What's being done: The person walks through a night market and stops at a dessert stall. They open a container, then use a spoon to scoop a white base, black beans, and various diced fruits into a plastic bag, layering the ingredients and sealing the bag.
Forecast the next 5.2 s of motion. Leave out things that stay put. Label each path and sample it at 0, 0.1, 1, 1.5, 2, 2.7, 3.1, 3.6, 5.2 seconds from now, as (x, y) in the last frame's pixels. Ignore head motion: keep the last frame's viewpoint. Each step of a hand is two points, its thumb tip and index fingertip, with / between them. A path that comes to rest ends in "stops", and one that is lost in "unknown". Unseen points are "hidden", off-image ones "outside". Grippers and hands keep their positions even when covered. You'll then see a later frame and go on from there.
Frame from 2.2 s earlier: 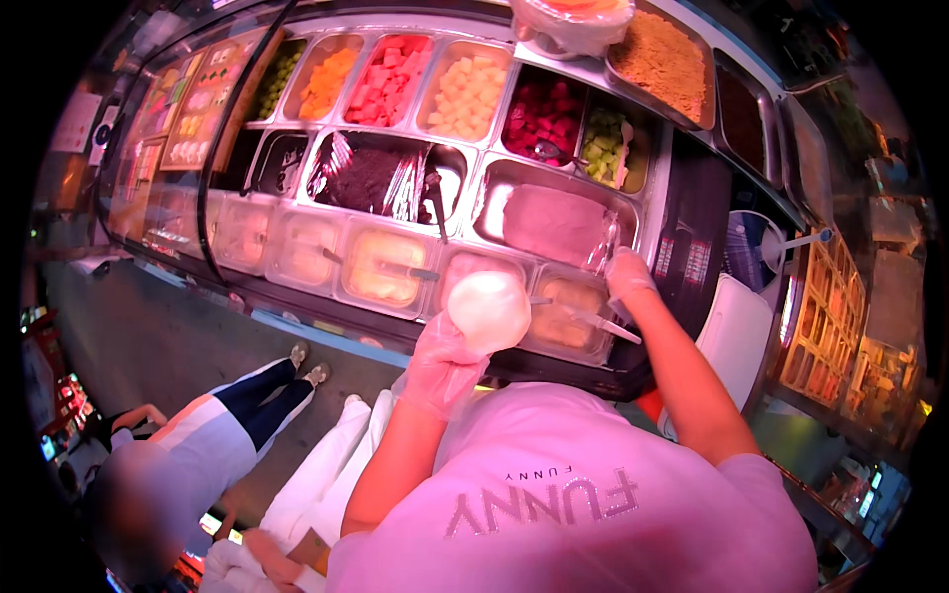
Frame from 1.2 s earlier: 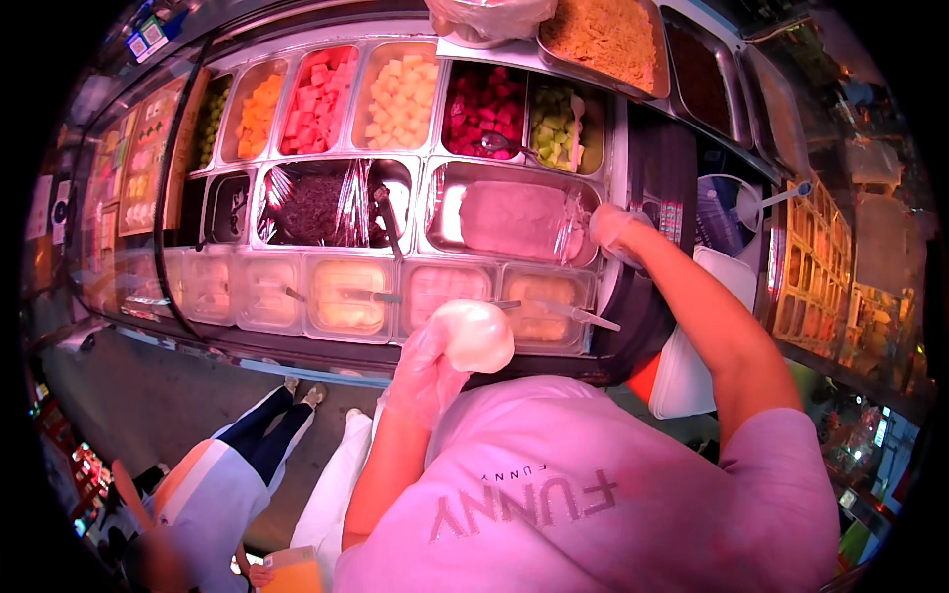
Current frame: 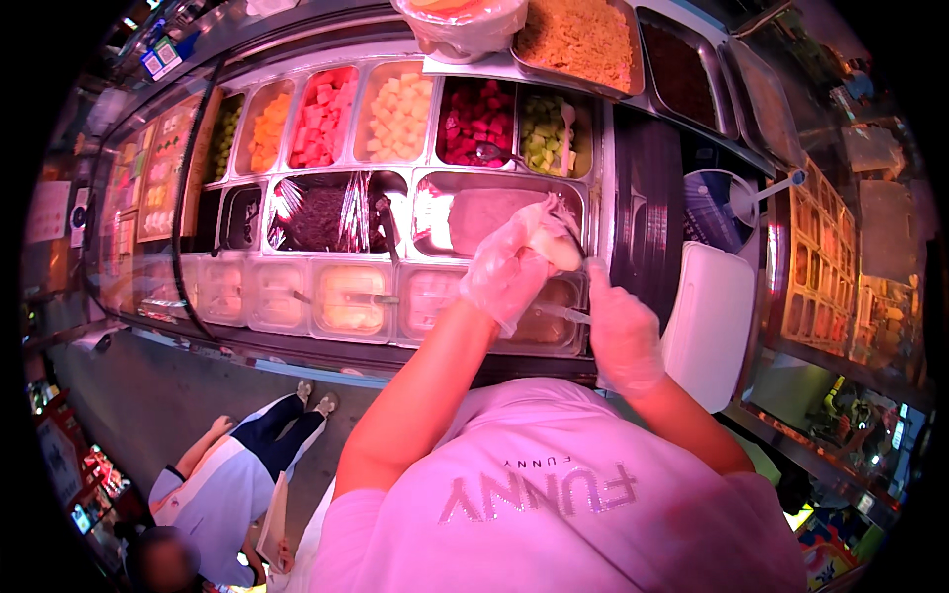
round white dough wrapper: (553, 242) (533, 242) (473, 273) (474, 288) (464, 323) (402, 328) (416, 326) (470, 298) (453, 285)
metal spatula for purple paste: (575, 245) (559, 246) (551, 280) (558, 296) (531, 348) (568, 228) (572, 251) (552, 270) (496, 284)
left hand: (537, 236)/(552, 215) (528, 238)/(546, 215) (420, 260)/(463, 235) (428, 285)/(458, 260) (426, 333)/(443, 300) (355, 315)/(394, 296) (374, 311)/(412, 296) (425, 279)/(471, 270) (380, 274)/(447, 244)
right hand: (600, 303)/(593, 263) (588, 308)/(578, 265) (614, 314)/(589, 279) (623, 328)/(596, 300) (593, 363)/(560, 347) (580, 246)/(581, 245) (578, 259)/(577, 261) (577, 271)/(578, 281) (565, 337)/(535, 297)

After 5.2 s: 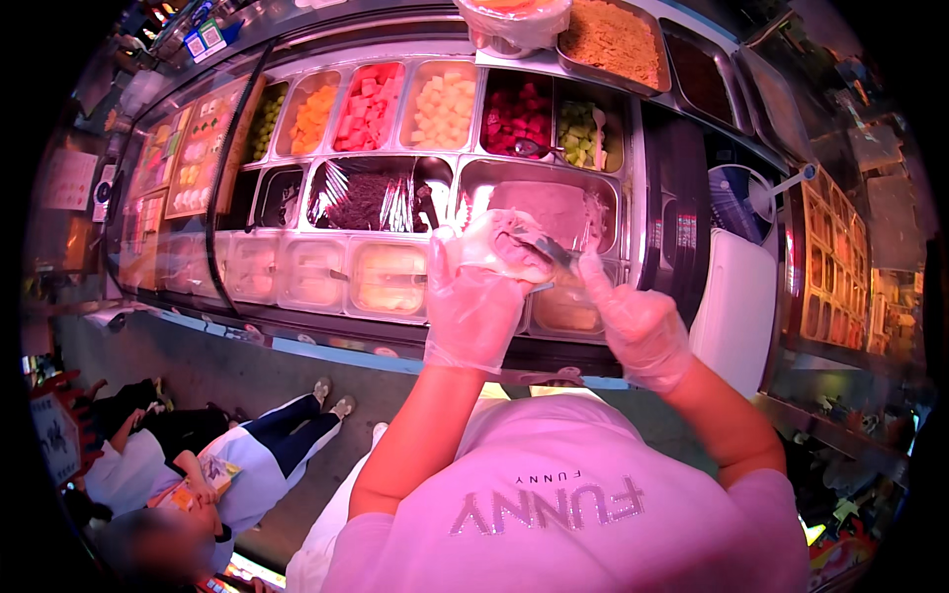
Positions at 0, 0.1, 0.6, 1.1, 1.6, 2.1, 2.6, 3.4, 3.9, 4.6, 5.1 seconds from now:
round white dough wrapper: (510, 245) (511, 246) (485, 244) (438, 307) (381, 315) (379, 304) (388, 290) (412, 266) (396, 302) (396, 295) (408, 281)
metal spatula for purple paste: (549, 249) (535, 261) (574, 258) (590, 207) hidden hidden hidden hidden hidden hidden hidden
metal spatula for black beans: (427, 208) (427, 208) (427, 208) (427, 208) (438, 189) (427, 190) (432, 191) (441, 192) (423, 210) (428, 178) (450, 210)
left hand: (438, 230)/(505, 207) (432, 237)/(503, 209) (392, 237)/(476, 212) (360, 296)/(440, 282) (327, 308)/(385, 289) (328, 296)/(389, 281) (340, 282)/(394, 269) (366, 253)/(411, 244) (353, 294)/(393, 282) (354, 289)/(394, 274) (360, 275)/(401, 257)
right hand: (612, 304)/(588, 258) (592, 312)/(566, 263) (619, 308)/(599, 269) (590, 225)/(590, 227) (452, 214)/(460, 206) (443, 205)/(456, 204) (440, 223)/(442, 218) (478, 204)/(486, 203) (439, 223)/(445, 222) (467, 175)/(458, 167) (464, 206)/(463, 203)

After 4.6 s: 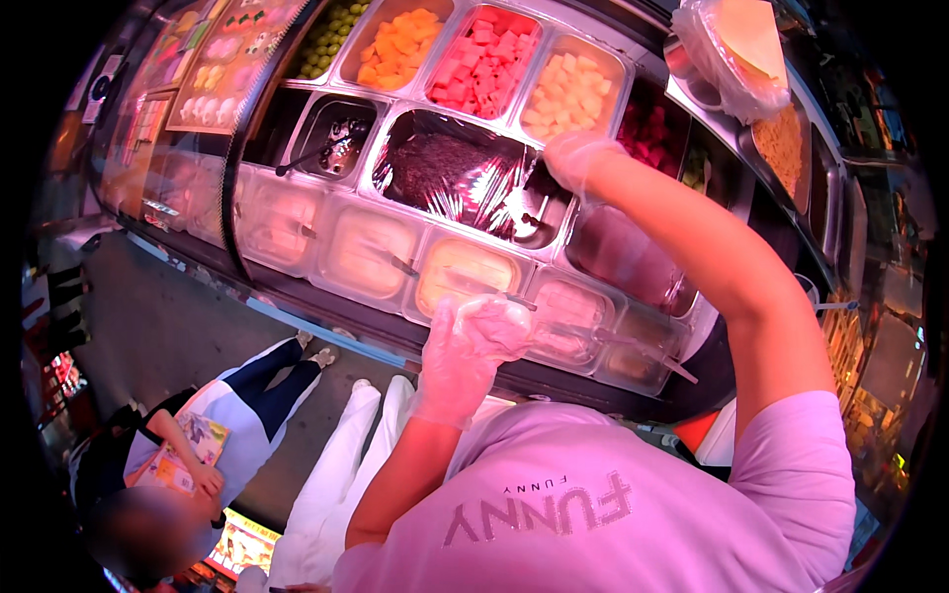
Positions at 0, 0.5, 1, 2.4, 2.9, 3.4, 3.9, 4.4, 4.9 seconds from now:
round white dough wrapper: (494, 326) (513, 315) (517, 273) (473, 322) (423, 337) (456, 303) (517, 247) (535, 249) (519, 266)
metal spatula for black beans: (535, 175) (549, 219) (603, 211) (618, 311) (526, 229) (566, 225) (628, 221) (599, 273) (590, 286)
left hand: (439, 304)/(495, 299) (452, 290)/(508, 281) (455, 247)/(518, 240) (478, 322)/(466, 286) (406, 346)/(401, 304) (367, 314)/(430, 265) (495, 237)/(507, 216) (560, 248)/(540, 221) (506, 252)/(514, 233)
right hand: (576, 186)/(566, 170) (559, 216)/(560, 213) (635, 230)/(626, 224) (654, 328)/(643, 337) (542, 239)/(543, 236) (552, 237)/(547, 235) (665, 248)/(643, 234) (634, 328)/(626, 281) (635, 338)/(625, 295)

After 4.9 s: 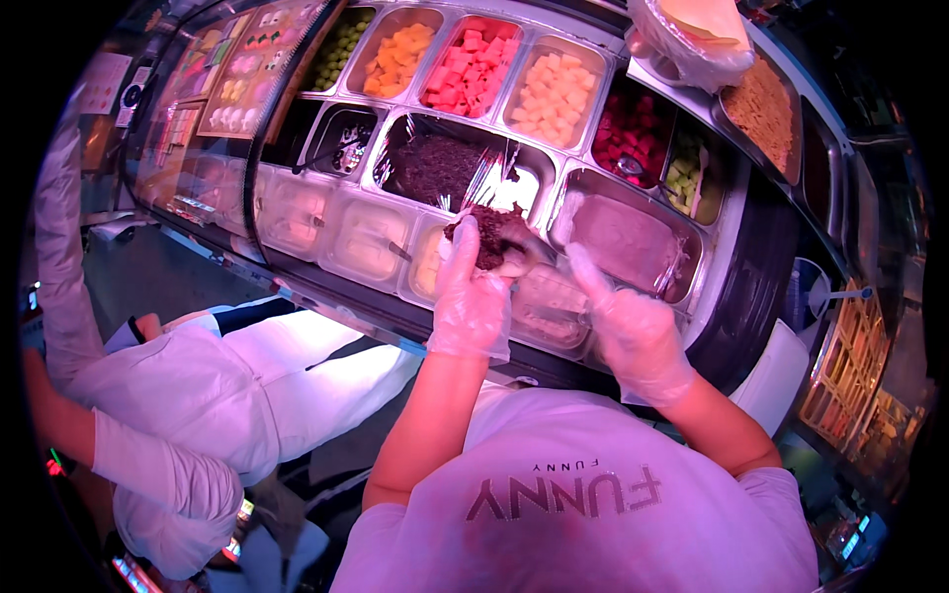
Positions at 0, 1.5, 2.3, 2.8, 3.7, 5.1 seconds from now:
round white dough wrapper: (489, 242) (456, 287) (542, 387) (532, 442) (545, 417) (575, 398)
metal spatula for black beans: (537, 248) (543, 223) hidden hidden hidden hidden
clear plastic container lid: (631, 338) (631, 338) (636, 337) (633, 400) (597, 354) (597, 354)
metal spatula for cream: (659, 350) (659, 350) (659, 350) (649, 344) (635, 336) (625, 356)
left hand: (474, 228)/(486, 212) (437, 270)/(444, 252) (500, 368)/(532, 355) (472, 427)/(521, 418) (502, 381)/(545, 389) (537, 360)/(581, 371)
right hand: (604, 309)/(580, 260) (578, 225)/(571, 211) (664, 312)/(678, 298) (659, 335)/(655, 325) (653, 361)/(652, 360) (636, 374)/(638, 377)

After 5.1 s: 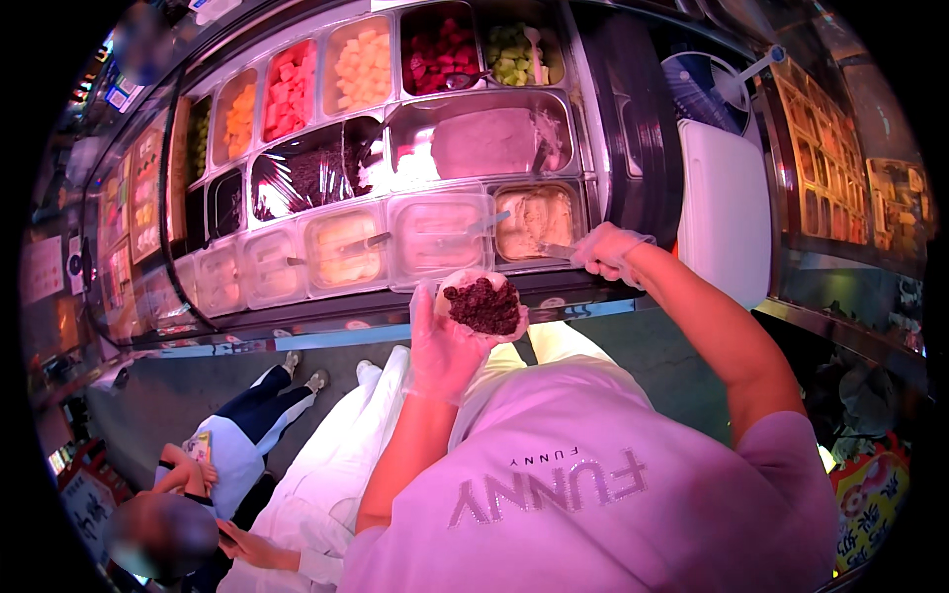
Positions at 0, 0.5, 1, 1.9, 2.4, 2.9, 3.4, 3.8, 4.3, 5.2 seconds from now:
round white dough wrapper: (482, 305) (489, 257) (522, 207) (498, 213) (495, 240) (484, 239) (495, 231) (482, 239) (470, 252) (456, 255)
metal spatula for cream: (559, 252) (578, 241) (543, 239) (554, 227) (563, 208) (534, 223) (539, 228) (538, 242) (580, 199) (571, 253)
left hand: (419, 285)/(471, 275) (428, 236)/(477, 227) (436, 184)/(522, 168) (411, 195)/(488, 167) (431, 218)/(482, 198) (402, 224)/(466, 198) (435, 218)/(474, 194) (481, 222)/(474, 207) (439, 243)/(449, 216) (392, 241)/(442, 221)
right hand: (577, 263)/(581, 265) (598, 262)/(590, 264) (586, 299)/(570, 250) (626, 270)/(603, 233) (616, 246)/(601, 208) (618, 276)/(581, 234) (612, 276)/(581, 242) (619, 279)/(584, 242) (599, 236)/(588, 211) (592, 264)/(599, 270)

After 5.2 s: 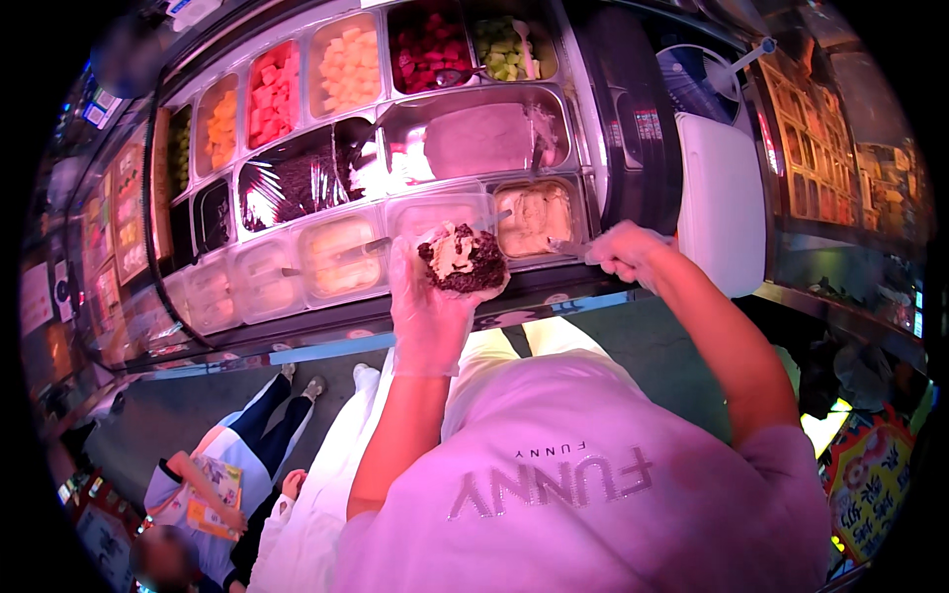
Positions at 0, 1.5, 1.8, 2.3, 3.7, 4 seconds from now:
round white dough wrapper: (463, 259) (496, 224) (502, 222) (466, 225) (281, 386) (253, 397)
left hand: (396, 249)/(445, 225) (490, 230)/(482, 189) (442, 228)/(474, 189) (524, 227)/(452, 195) (273, 380)/(269, 361) (240, 401)/(242, 378)
right hand: (592, 257)/(599, 263) (616, 304)/(603, 262) (622, 296)/(596, 264) (616, 299)/(580, 262) (300, 236)/(306, 227) (304, 227)/(309, 219)

